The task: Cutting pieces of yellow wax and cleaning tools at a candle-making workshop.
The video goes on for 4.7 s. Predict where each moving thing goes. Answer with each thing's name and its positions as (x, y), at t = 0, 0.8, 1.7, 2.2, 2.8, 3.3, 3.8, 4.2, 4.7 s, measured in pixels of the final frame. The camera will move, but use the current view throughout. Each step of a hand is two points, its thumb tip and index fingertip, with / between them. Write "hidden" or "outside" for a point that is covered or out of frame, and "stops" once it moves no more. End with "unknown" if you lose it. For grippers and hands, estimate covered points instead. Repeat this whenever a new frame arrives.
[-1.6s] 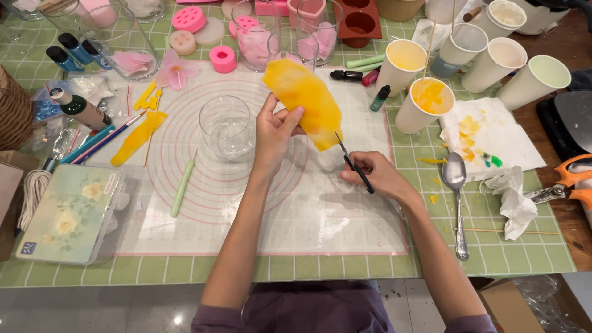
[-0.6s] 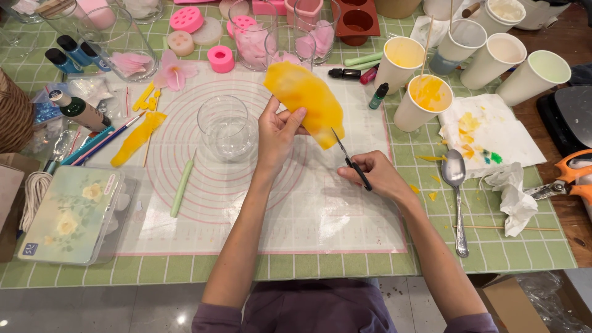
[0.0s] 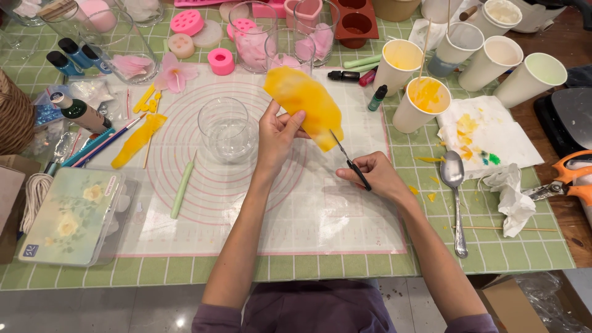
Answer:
small black scissors: (349, 161) (352, 159) (355, 159) (355, 160) (354, 162) (357, 161) (354, 160) (353, 155) (341, 142)
yellow wax sheet: (305, 105) (319, 114) (327, 126) (332, 132) (333, 139) (339, 150) (337, 148) (338, 153) (327, 148)
left hand: (302, 111)/(299, 91) (315, 121)/(314, 103) (325, 131)/(326, 118) (330, 138)/(330, 132) (328, 132)/(336, 139) (338, 142)/(345, 152) (328, 126)/(337, 127) (329, 127)/(339, 132) (317, 119)/(326, 125)
right hand: (339, 172)/(358, 185) (340, 169)/(357, 182) (343, 168)/(360, 183) (345, 168)/(359, 182) (344, 171)/(358, 184) (347, 169)/(361, 183) (344, 169)/(359, 184) (343, 164)/(364, 178) (328, 148)/(338, 162)

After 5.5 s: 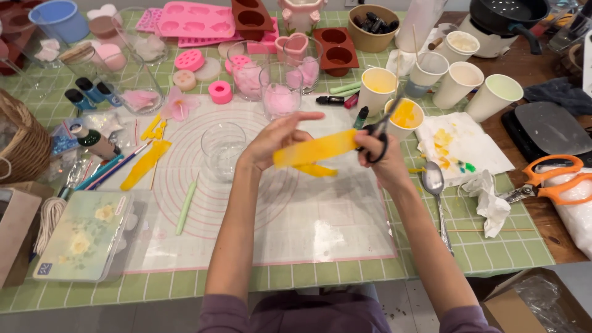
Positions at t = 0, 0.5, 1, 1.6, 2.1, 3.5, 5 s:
small black scissors: (381, 130) (375, 141) (389, 156) (420, 196) (426, 194) (458, 167) (455, 195)
yellow wax sheet: (316, 149) (313, 122) (327, 140) (389, 151) (394, 154) (408, 189) (436, 162)
left hand: (302, 123)/(322, 119) (305, 121)/(312, 116) (343, 149)/(347, 146) (417, 155)/(419, 152) (424, 160)/(424, 156) (400, 217)/(401, 212) (446, 162)/(436, 160)
right hand: (361, 137)/(357, 136) (357, 142)/(347, 144) (366, 162)/(363, 163) (418, 190)/(402, 212) (419, 191)/(414, 215) (431, 173)/(427, 168) (428, 207)/(479, 198)

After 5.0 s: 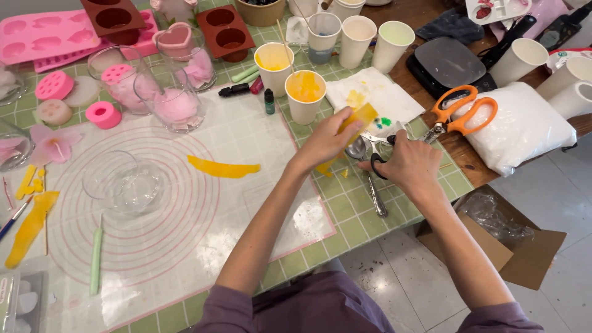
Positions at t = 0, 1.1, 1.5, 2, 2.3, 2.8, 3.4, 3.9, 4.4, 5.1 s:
small black scissors: (379, 151) (265, 153) (259, 169) stops
yellow wax sheet: (352, 125) (209, 160) (211, 166) (211, 169) stops
left hand: (360, 123)/(353, 123) (222, 140)/(226, 140) (230, 147)/(234, 146) (240, 155)/(242, 151) (236, 151)/(240, 150) (237, 152)/(239, 151) (237, 152)/(239, 151) (234, 147)/(238, 150) stops
right hand: (358, 170)/(401, 147) (264, 170)/(273, 167) (264, 183)/(278, 180) (258, 183)/(272, 180) (256, 183)/(273, 178) (255, 181)/(274, 181) (257, 180)/(285, 181) (257, 181)/(285, 182) (257, 183)/(278, 183) (258, 181)/(288, 182)

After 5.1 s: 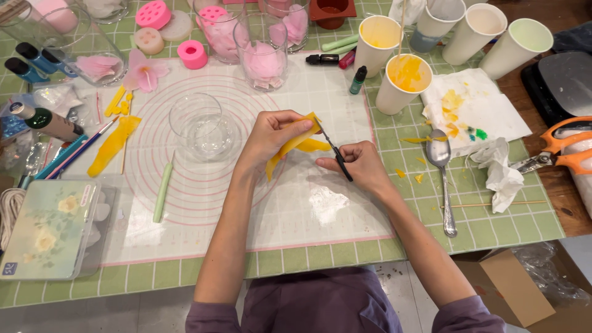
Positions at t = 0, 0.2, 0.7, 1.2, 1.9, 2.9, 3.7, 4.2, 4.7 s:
small black scissors: (336, 152) (337, 150) (422, 143) (453, 115) (426, 132) (406, 140) (412, 14) stops
yellow wax sheet: (290, 143) (293, 142) (280, 128) (316, 143) (333, 165) outside stops
left hand: (309, 123)/(312, 126) (309, 123)/(313, 125) (288, 105)/(295, 110) (331, 120)/(334, 126) (352, 135)/(351, 140) (396, 114)/(379, 113) (453, 11)/(456, 19) (447, 1)/(448, 11) (445, 10)/(446, 19)
right hand: (320, 162)/(352, 171) (321, 161)/(351, 172) (395, 143)/(408, 137) (450, 126)/(455, 122) (419, 139)/(426, 136) (379, 170)/(389, 165) (455, 40)/(450, 45) (456, 33)/(453, 42) (445, 57)/(450, 60)

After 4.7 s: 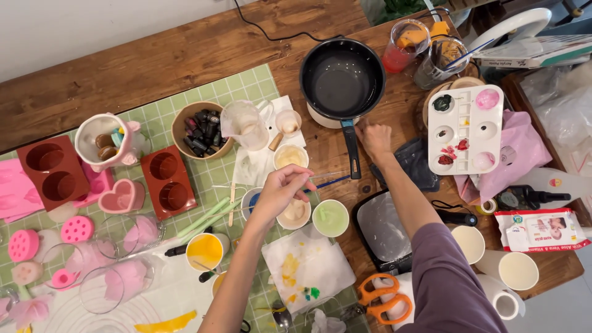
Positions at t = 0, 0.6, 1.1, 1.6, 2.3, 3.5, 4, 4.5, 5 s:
metal spoon: (283, 322) (283, 322) (283, 322) (308, 263) (314, 258) (314, 263) stops
crumpled white tissue: (327, 323) (327, 323) (337, 252) (350, 259) (350, 259) (366, 265) (354, 254) stops
wax-stained paper towel: (307, 268) (307, 268) (307, 268) (307, 268) (307, 268) (307, 268) (327, 195) stops
left hand: (305, 176)/(312, 176) (263, 166)/(272, 164) (268, 205)/(274, 201) (302, 231)/(301, 222) (288, 229)/(291, 224) (277, 215)/(279, 211) stops
right hand: (354, 127)/(361, 127) (378, 185)/(378, 175) (335, 252)/(332, 231) (347, 229)/(346, 215) (318, 224)/(316, 210) (352, 224)/(357, 222) (364, 194)/(372, 183) (357, 193)/(363, 191) (366, 190)/(371, 182)

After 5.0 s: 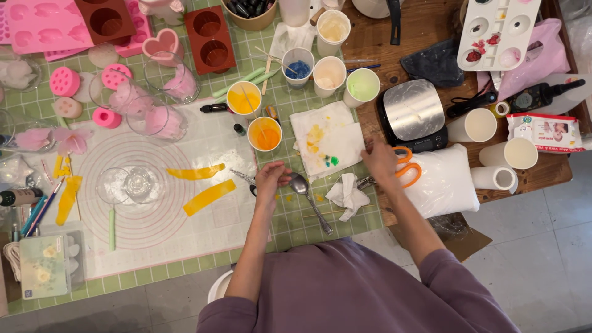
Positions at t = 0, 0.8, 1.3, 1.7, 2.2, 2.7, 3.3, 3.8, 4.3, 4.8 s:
left hand: (281, 167)/(283, 163) (273, 167)/(279, 165) (311, 160)/(311, 158) (330, 121)/(323, 108) (335, 124)/(333, 123) (329, 125)/(327, 128) (321, 116)/(319, 117) (323, 141)/(325, 121) (305, 154)/(319, 140) (299, 158)/(316, 146)
right hand: (362, 148)/(367, 141) (390, 11)/(383, 19) (409, 33)/(407, 37) (382, 134)/(380, 127) (352, 146)/(358, 140) (339, 154)/(343, 152) (333, 139)/(333, 138) (338, 127)/(336, 124) (333, 147)/(342, 138) (333, 149)/(342, 139)

